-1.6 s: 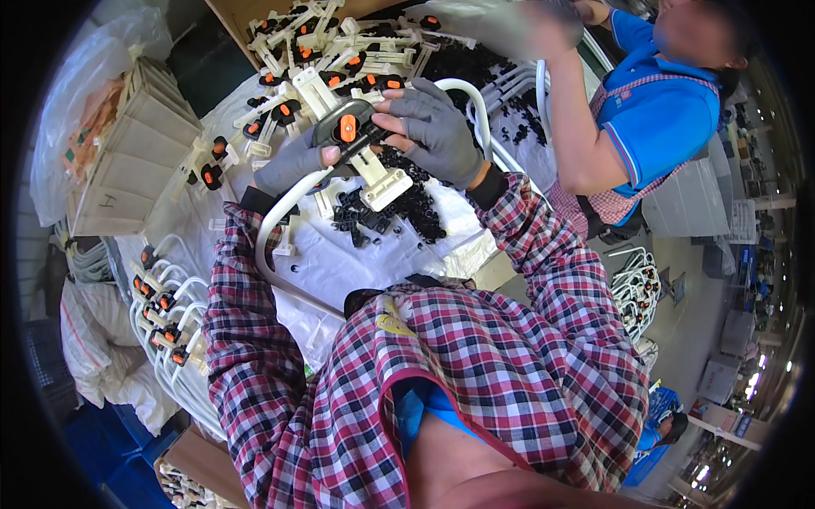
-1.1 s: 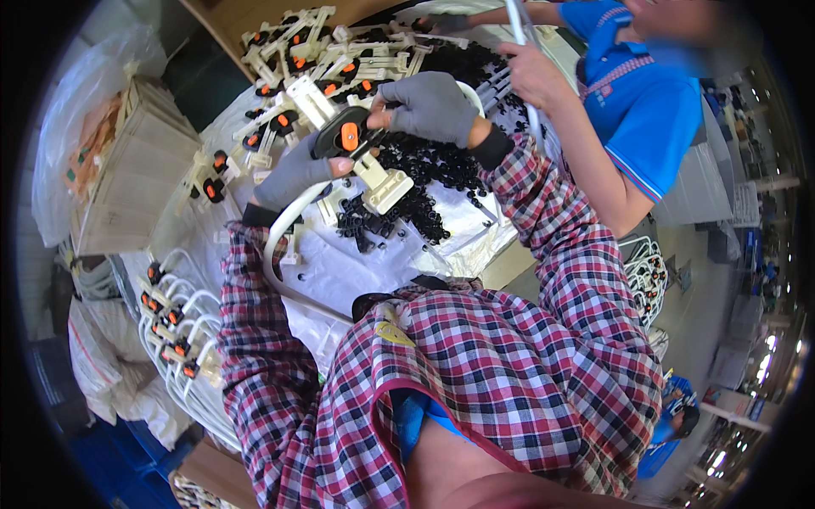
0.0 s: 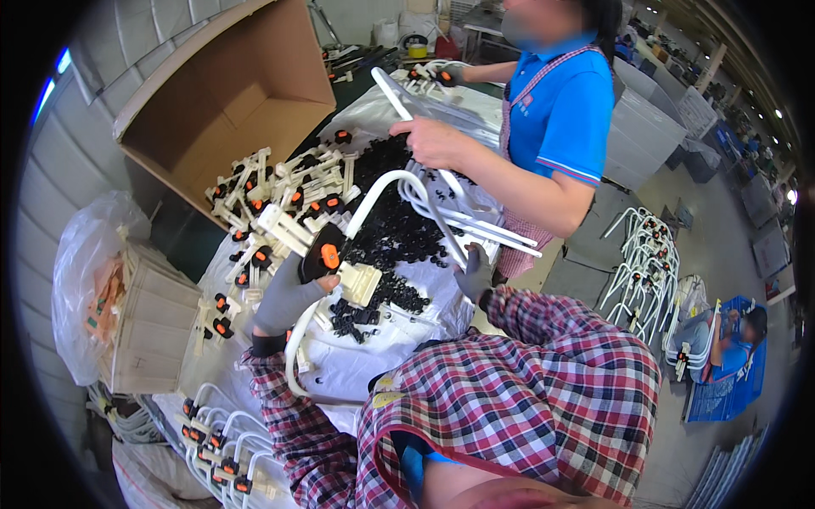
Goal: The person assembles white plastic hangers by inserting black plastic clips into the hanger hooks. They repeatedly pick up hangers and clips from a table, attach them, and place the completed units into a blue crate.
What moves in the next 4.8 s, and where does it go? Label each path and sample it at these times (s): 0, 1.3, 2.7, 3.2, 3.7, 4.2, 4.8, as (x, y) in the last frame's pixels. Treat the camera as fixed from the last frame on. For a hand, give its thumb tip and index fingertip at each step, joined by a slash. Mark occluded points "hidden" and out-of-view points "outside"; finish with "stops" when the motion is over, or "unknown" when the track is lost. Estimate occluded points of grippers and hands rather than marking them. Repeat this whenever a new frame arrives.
white U-shaped hanger with black and orange clamp: (325, 253) (259, 280) outside outside outside outside outside
bunch of white hangers with clamps: (223, 452) (223, 452) (223, 452) (223, 452) (220, 464) (222, 476) (225, 502)
left hand: (337, 280)/(321, 249) (319, 393)/(314, 388) outside outside outside outside/(222, 498) outside/(221, 502)
right hand: (455, 265)/(465, 248) (435, 265)/(436, 266) (352, 471)/(361, 475) outside outside/(257, 508) outside outside

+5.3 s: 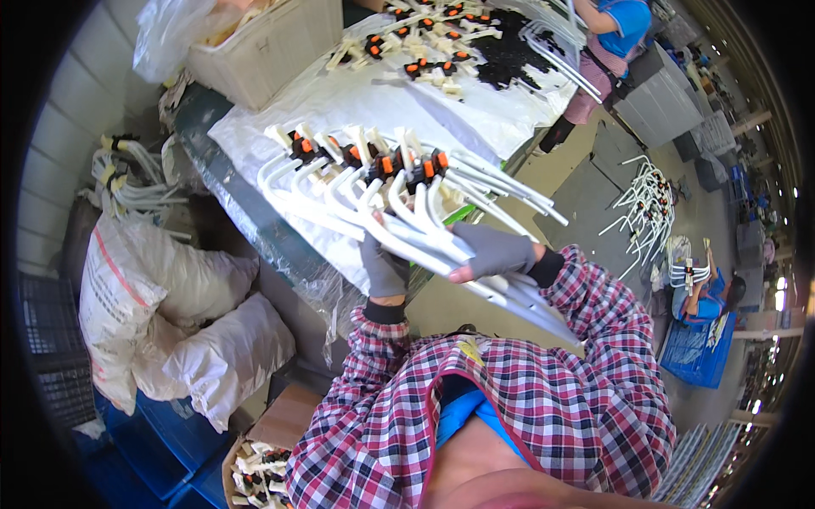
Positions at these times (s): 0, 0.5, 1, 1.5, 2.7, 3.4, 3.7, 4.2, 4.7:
bunch of white hangers with clamps: (385, 185) (499, 175) (576, 148) (630, 178) (708, 153) hidden hidden hidden hidden
left hand: (379, 213)/(386, 197) (516, 186)/(469, 139) (548, 175)/(535, 152) (614, 233)/(616, 232) (705, 164)/(706, 163) (715, 127)/(710, 124) (699, 115)/(692, 114) (503, 352)/(492, 361) (583, 322)/(582, 319)
right hand: (454, 276)/(447, 237) (543, 284)/(510, 238) (548, 250)/(547, 217) (613, 239)/(606, 240) (645, 156)/(644, 158) (518, 168)/(514, 171) (488, 177)/(487, 180) (443, 190)/(441, 188) (391, 325)/(393, 319)

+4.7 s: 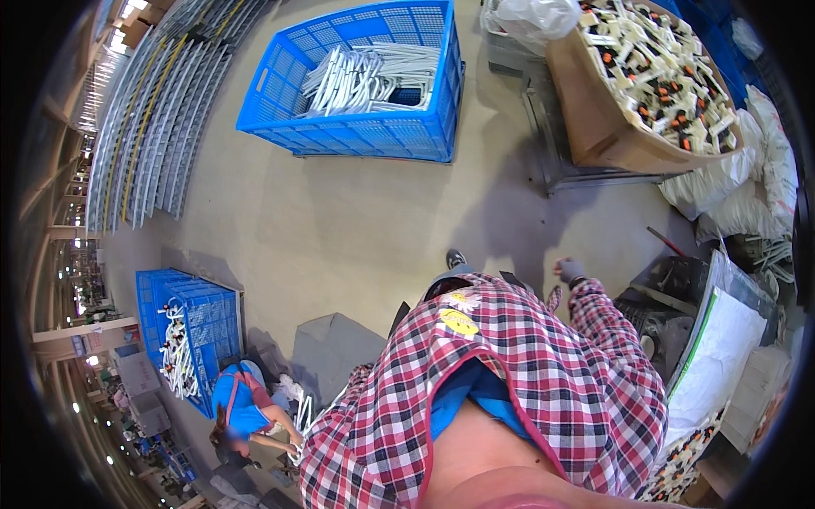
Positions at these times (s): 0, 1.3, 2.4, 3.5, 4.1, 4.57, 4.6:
bundle of bare white U-shaped tubes: (346, 79) (383, 64) (375, 50) (564, 62) (653, 92) (708, 123) (711, 127)
left hand: (390, 348)/(389, 349) (357, 71)/(363, 76) (375, 68)/(384, 71) (572, 19)/(580, 24) (662, 102)/(670, 108) (709, 146)/(716, 153) (712, 148)/(719, 155)
right hand: (556, 260)/(555, 265) (403, 61)/(404, 70) (374, 72)/(397, 67) (610, 125)/(587, 120) (672, 162)/(656, 143) (683, 167)/(685, 185) (686, 170)/(687, 187)

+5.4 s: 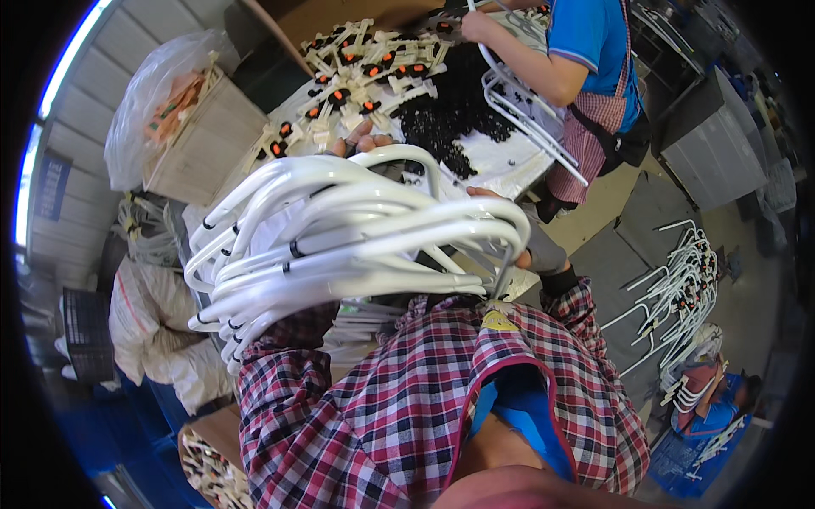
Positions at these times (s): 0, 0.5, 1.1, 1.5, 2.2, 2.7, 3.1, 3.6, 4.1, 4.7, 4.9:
bundle of bare white U-shaped tubes: (337, 229) (327, 128) (292, 160) (330, 145) (323, 103) (306, 125) (295, 113) (333, 101) stops
single white U-shaped tube: hidden hidden hidden hidden hidden hidden (272, 137) (200, 129) (291, 44) (266, 92) (240, 105)
left hand: (341, 169)/(370, 150) (366, 136)/(372, 134) (337, 215)/(338, 200) (262, 335)/(275, 327) (235, 238)/(239, 237) (243, 227)/(242, 230) (209, 188)/(208, 180) (128, 238)/(130, 230) (227, 147)/(218, 116) (236, 187)/(238, 201) (219, 219)/(224, 229)
right hand: (523, 267)/(480, 194) (397, 114)/(398, 132) (407, 181)/(428, 148) (435, 195)/(458, 178) (397, 163)/(428, 153) (410, 198)/(408, 167) (388, 178)/(385, 152) (343, 173)/(355, 132) (482, 100)/(486, 103) (492, 102)/(495, 91) (491, 103)/(503, 94)

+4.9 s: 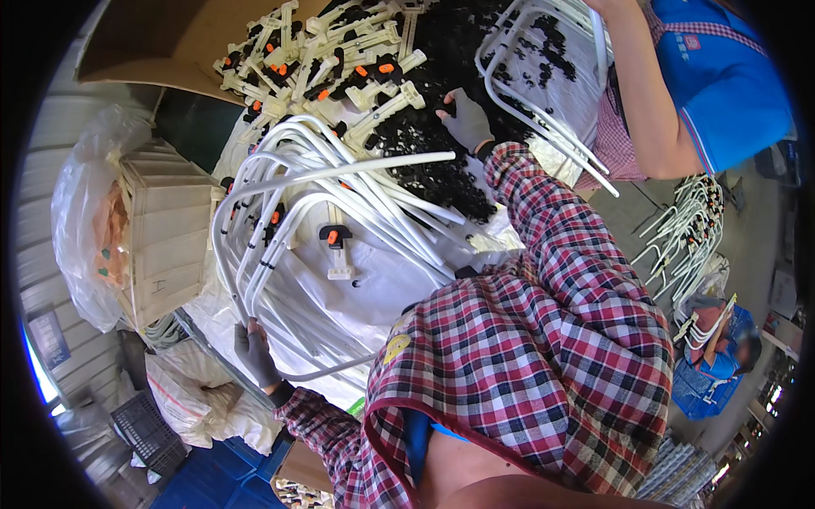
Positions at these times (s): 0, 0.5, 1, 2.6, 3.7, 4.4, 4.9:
single white U-shaped tube: (223, 216) (224, 177) (322, 144) (205, 250) (289, 182) (224, 244) (206, 258)
cream and black clamp with orange button: hidden hidden hidden (445, 132) (305, 119) (237, 308) (221, 316)
small black plastic clip: hidden (476, 145) (380, 72) hidden (271, 208) hidden hidden
left hand: (249, 318)/(257, 324) (233, 269)/(241, 275) (324, 183)/(299, 155) (239, 327)/(237, 319) (290, 213)/(253, 184) (250, 302)/(241, 296) (231, 311)/(219, 297)
right hand: (443, 116)/(450, 103) (469, 158)/(469, 143) (376, 92)/(382, 84) (454, 149)/(446, 147) (316, 141)/(293, 113) (432, 124)/(422, 114) (446, 158)/(448, 157)

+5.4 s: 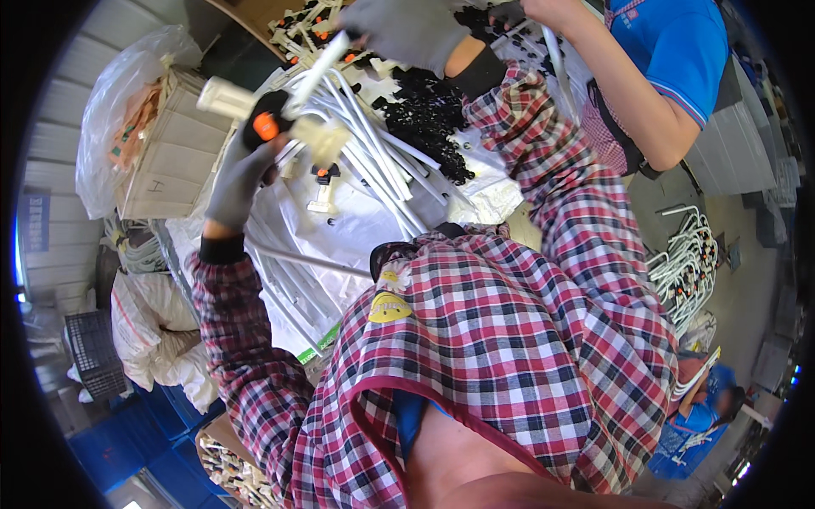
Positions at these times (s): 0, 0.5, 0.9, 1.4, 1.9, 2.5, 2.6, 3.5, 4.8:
bundle of bare white U-shaped tubes: (325, 140) (325, 140) (325, 140) (325, 140) (325, 140) (325, 140) (325, 140) (325, 140) (278, 111)
single white U-shaped tube: (287, 108) (369, 105) (359, 118) (343, 116) (356, 103) (353, 107) (356, 106) (332, 93) (172, 238)
cream and black clamp with orange button: (267, 123) (367, 91) (346, 125) (336, 100) (349, 84) (346, 88) (350, 88) (329, 79) (166, 237)
small black plastic clip: (350, 32) (403, 77) (390, 102) (366, 92) (372, 80) (369, 86) (371, 87) hidden hidden
left hand: (283, 135)/(283, 110) (370, 119)/(385, 84) (376, 146)/(377, 77) (336, 125)/(357, 79) (335, 101)/(357, 76) (332, 100)/(356, 80) (342, 104)/(362, 82) (278, 214)/(276, 197) (241, 253)/(233, 252)
right hand: (346, 43)/(347, 31) (405, 80)/(402, 58) (503, 167)/(501, 161) (473, 151)/(479, 149) (408, 78)/(396, 65) (377, 92)/(369, 65) (374, 87)/(380, 59) (497, 156)/(508, 148) (414, 203)/(402, 186)

